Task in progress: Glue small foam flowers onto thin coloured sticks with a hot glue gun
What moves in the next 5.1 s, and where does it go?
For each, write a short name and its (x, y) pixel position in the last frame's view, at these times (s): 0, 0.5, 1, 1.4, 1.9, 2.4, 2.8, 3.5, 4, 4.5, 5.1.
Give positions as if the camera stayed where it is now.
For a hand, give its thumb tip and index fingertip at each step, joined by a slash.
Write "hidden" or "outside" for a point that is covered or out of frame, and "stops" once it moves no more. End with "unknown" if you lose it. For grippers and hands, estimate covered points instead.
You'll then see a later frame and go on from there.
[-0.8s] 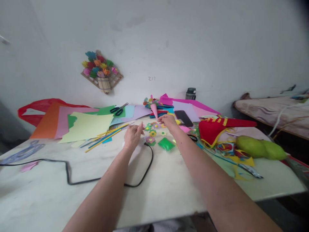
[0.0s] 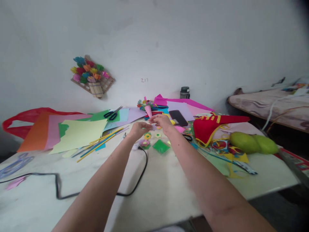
small lilac foam flower: (153, 127) (153, 127) (153, 128) (146, 120) hidden hidden hidden hidden (141, 135) (143, 123) (146, 120)
left hand: (152, 129)/(152, 127) (151, 127)/(150, 122) (148, 131)/(153, 129) (144, 121)/(144, 118) (138, 136)/(139, 134) (138, 140)/(140, 138) (138, 142)/(140, 139) (141, 142)/(142, 138) (138, 136)/(140, 132) (143, 125)/(141, 123) (146, 118)/(146, 122)
right hand: (154, 120)/(151, 119) (168, 102)/(167, 98) (159, 109)/(159, 113) (146, 125)/(148, 125) (149, 144)/(150, 140) (146, 145)/(149, 142) (149, 140)/(150, 141) (150, 144)/(149, 139) (150, 129)/(150, 128) (146, 124)/(148, 124) (149, 119)/(145, 118)

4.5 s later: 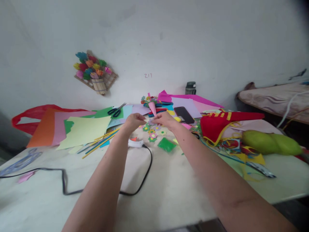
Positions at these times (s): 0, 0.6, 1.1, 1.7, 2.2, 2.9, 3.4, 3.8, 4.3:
small lilac foam flower: (147, 120) (150, 117) (153, 120) (158, 122) (155, 122) (156, 122) (153, 121) (147, 118) (146, 118)
left hand: (147, 122)/(145, 120) (150, 115)/(150, 119) (159, 123)/(154, 126) (153, 123)/(152, 128) (155, 120)/(152, 125) (160, 123)/(156, 124) (153, 121)/(149, 123) (150, 118)/(146, 119) (148, 118)/(144, 120)
right hand: (151, 122)/(153, 121) (154, 116)/(149, 115) (155, 116)/(158, 120) (158, 117)/(161, 120) (157, 116)/(157, 117) (156, 119)/(158, 122) (160, 116)/(161, 121) (172, 109)/(174, 114) (167, 114)/(172, 117)

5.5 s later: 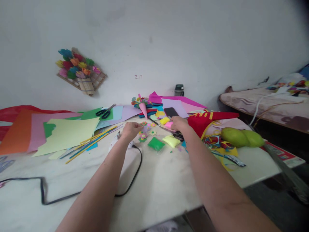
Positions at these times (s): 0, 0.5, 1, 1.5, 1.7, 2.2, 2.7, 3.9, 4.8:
pink clay packet: (169, 125) (161, 121) (151, 120) (143, 121) (143, 123) (145, 126) (142, 128) stops
left hand: (144, 127)/(142, 130) (148, 134)/(148, 134) (146, 118)/(147, 124) (144, 120)/(144, 119) (143, 121)/(144, 121) (144, 120)/(145, 118) (141, 118)/(144, 119) (139, 118)/(140, 121) (144, 122)/(140, 121)
right hand: (174, 128)/(171, 121) (163, 126)/(160, 118) (153, 124)/(151, 117) (147, 122)/(143, 117) (150, 121)/(144, 119) (148, 122)/(144, 120) (145, 125)/(143, 123) (145, 123)/(141, 121) (146, 123)/(144, 123)

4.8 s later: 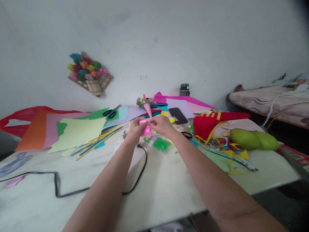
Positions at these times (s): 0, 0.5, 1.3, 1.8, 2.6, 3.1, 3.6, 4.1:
left hand: (149, 122)/(145, 121) (147, 122)/(145, 119) (142, 116)/(142, 122) (143, 117)/(143, 122) (140, 115)/(140, 122) (137, 115)/(138, 123) (138, 116)/(140, 122) (146, 121)/(147, 125)
right hand: (151, 124)/(149, 123) (158, 118)/(156, 117) (150, 122)/(147, 121) (149, 123)/(144, 121) (151, 123)/(146, 120) (146, 119)/(146, 124) (145, 122)/(146, 124) (147, 122)/(150, 126)

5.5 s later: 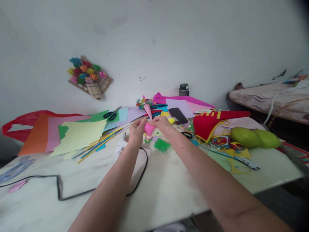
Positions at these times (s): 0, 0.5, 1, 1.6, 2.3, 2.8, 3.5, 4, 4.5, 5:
pink clay packet: (149, 128) (148, 128) (148, 129) (149, 131) (152, 130) (151, 130) (151, 131) (155, 126) (177, 128) (177, 128)
left hand: (147, 118)/(148, 119) (147, 120)/(146, 124) (147, 120)/(148, 120) (149, 123)/(147, 128) (148, 122)/(146, 126) (148, 122)/(147, 126) (151, 124)/(150, 128) (148, 121)/(148, 125) (149, 121)/(149, 125) (150, 123)/(150, 127)
right hand: (147, 121)/(151, 124) (150, 119)/(150, 123) (148, 123)/(151, 126) (149, 124)/(153, 128) (149, 124)/(152, 126) (151, 121)/(152, 125) (151, 125)/(156, 127) (158, 121)/(161, 123) (178, 121)/(180, 121) (160, 120)/(160, 124)

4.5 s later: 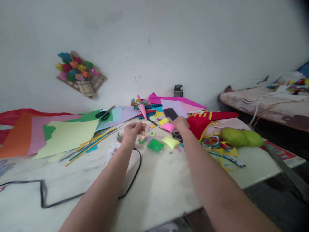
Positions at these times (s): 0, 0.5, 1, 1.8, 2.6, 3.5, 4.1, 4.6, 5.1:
left hand: (143, 121)/(143, 125) (144, 124)/(144, 128) (144, 132)/(142, 132) (133, 128)/(132, 129) (116, 134)/(116, 135) (109, 136)/(109, 137) (109, 136)/(110, 136) stops
right hand: (172, 122)/(174, 121) (154, 120)/(154, 125) (149, 123)/(153, 126) (146, 128)/(148, 128) (148, 124)/(149, 130) (149, 127)/(146, 126) (148, 128)/(148, 129) (143, 126)/(146, 132) (148, 127)/(146, 128)

